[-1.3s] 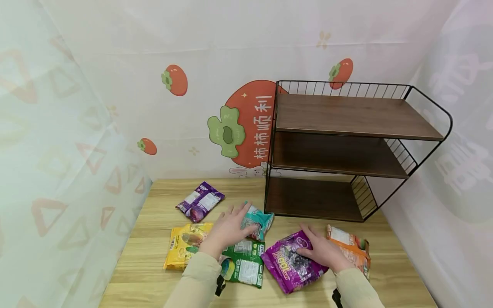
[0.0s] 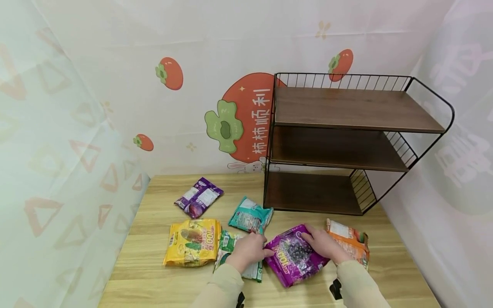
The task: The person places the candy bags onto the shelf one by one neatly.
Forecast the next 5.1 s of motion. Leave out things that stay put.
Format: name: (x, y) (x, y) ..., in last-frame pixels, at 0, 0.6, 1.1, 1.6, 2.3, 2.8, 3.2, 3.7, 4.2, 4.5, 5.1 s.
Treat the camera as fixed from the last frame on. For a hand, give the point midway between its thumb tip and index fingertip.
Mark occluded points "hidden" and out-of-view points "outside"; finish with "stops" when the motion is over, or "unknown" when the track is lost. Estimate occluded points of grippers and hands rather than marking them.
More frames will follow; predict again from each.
large magenta blackcurrant candy bag: (293, 255) (295, 256) (295, 257) (294, 256) (292, 253) (291, 254) (290, 256) (285, 251) (280, 246) stops
left hand: (267, 250) (266, 255) (264, 252) (264, 255) (269, 250) (272, 242) (271, 243) (268, 238) (264, 235) stops
right hand: (300, 231) (306, 237) (307, 242) (307, 236) (302, 227) (296, 225) (292, 226) (296, 229) (298, 247) (294, 253) (290, 253)

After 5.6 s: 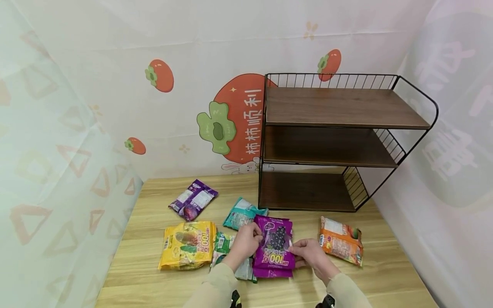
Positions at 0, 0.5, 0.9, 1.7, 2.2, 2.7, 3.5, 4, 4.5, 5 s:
large magenta blackcurrant candy bag: (273, 246) (275, 240) (277, 231) (277, 215) (279, 204) (279, 198) (279, 196) (270, 205) (270, 206) (272, 211)
left hand: (258, 237) (258, 233) (256, 225) (254, 211) (253, 200) (253, 193) (248, 189) (245, 189) (247, 199) (252, 202)
right hand: (286, 252) (290, 247) (292, 236) (295, 222) (297, 212) (298, 207) (301, 208) (296, 215) (292, 216) (295, 213)

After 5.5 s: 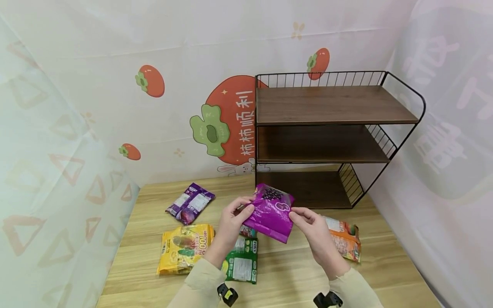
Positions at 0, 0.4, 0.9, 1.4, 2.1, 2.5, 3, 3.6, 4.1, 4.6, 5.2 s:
large magenta blackcurrant candy bag: (270, 210) (274, 209) (278, 201) (280, 188) (284, 173) (286, 163) (289, 142) (288, 135) (289, 131) (287, 127) (287, 113)
left hand: (250, 207) (255, 214) (259, 217) (259, 210) (259, 200) (260, 191) (262, 170) (264, 155) (262, 143) (259, 132) (255, 122)
right hand: (286, 214) (287, 213) (290, 209) (294, 203) (299, 195) (303, 186) (307, 164) (308, 147) (303, 149) (305, 138) (306, 120)

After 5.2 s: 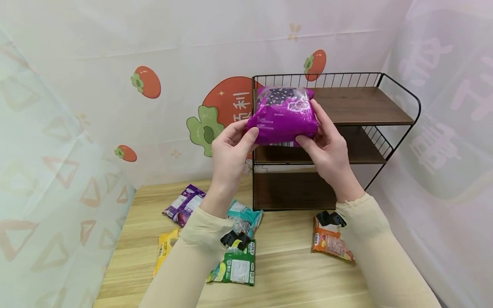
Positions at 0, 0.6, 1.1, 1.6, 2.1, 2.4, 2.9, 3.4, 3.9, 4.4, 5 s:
large magenta blackcurrant candy bag: (284, 115) (281, 107) (280, 104) (283, 102) stops
left hand: (252, 124) (251, 118) (251, 114) (257, 113) (256, 112) (255, 111) (254, 112) (250, 124) (249, 131) (248, 141) (229, 167)
right hand: (303, 121) (298, 106) (298, 103) (301, 102) (300, 102) (299, 103) (299, 104) (305, 109) (313, 115) (317, 130) (332, 146)

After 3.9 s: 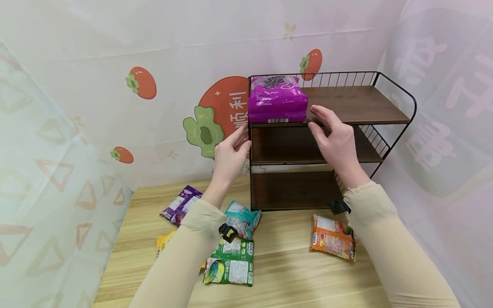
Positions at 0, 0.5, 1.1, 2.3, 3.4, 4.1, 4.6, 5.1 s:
yellow mango candy bag: (164, 242) (164, 242) (164, 242) (164, 242) (182, 252) (182, 253) (187, 248) (192, 236)
left hand: (245, 132) (244, 141) (225, 167) (169, 221) (160, 239) (156, 238) (159, 228) (178, 215)
right hand: (308, 115) (313, 130) (328, 145) (331, 185) (311, 212) (306, 223) (300, 229) (300, 230)

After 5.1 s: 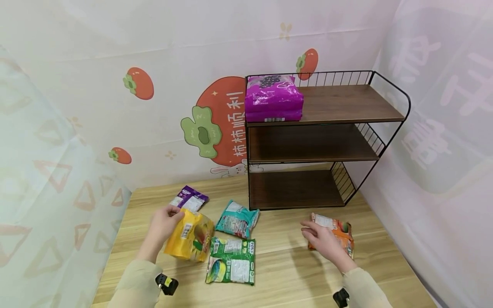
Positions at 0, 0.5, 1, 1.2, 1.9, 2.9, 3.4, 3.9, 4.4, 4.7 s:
yellow mango candy bag: (190, 235) (198, 222) (214, 216) (227, 216) (234, 225) (251, 238) (259, 245) stops
left hand: (177, 215) (191, 205) (211, 200) (226, 203) (258, 225) (276, 258) (274, 281) (257, 255) (248, 202) (240, 175)
right hand: (298, 228) (299, 229) (298, 229) (297, 230) (298, 232) (306, 231) (307, 232) (303, 236) (292, 242) (286, 243)

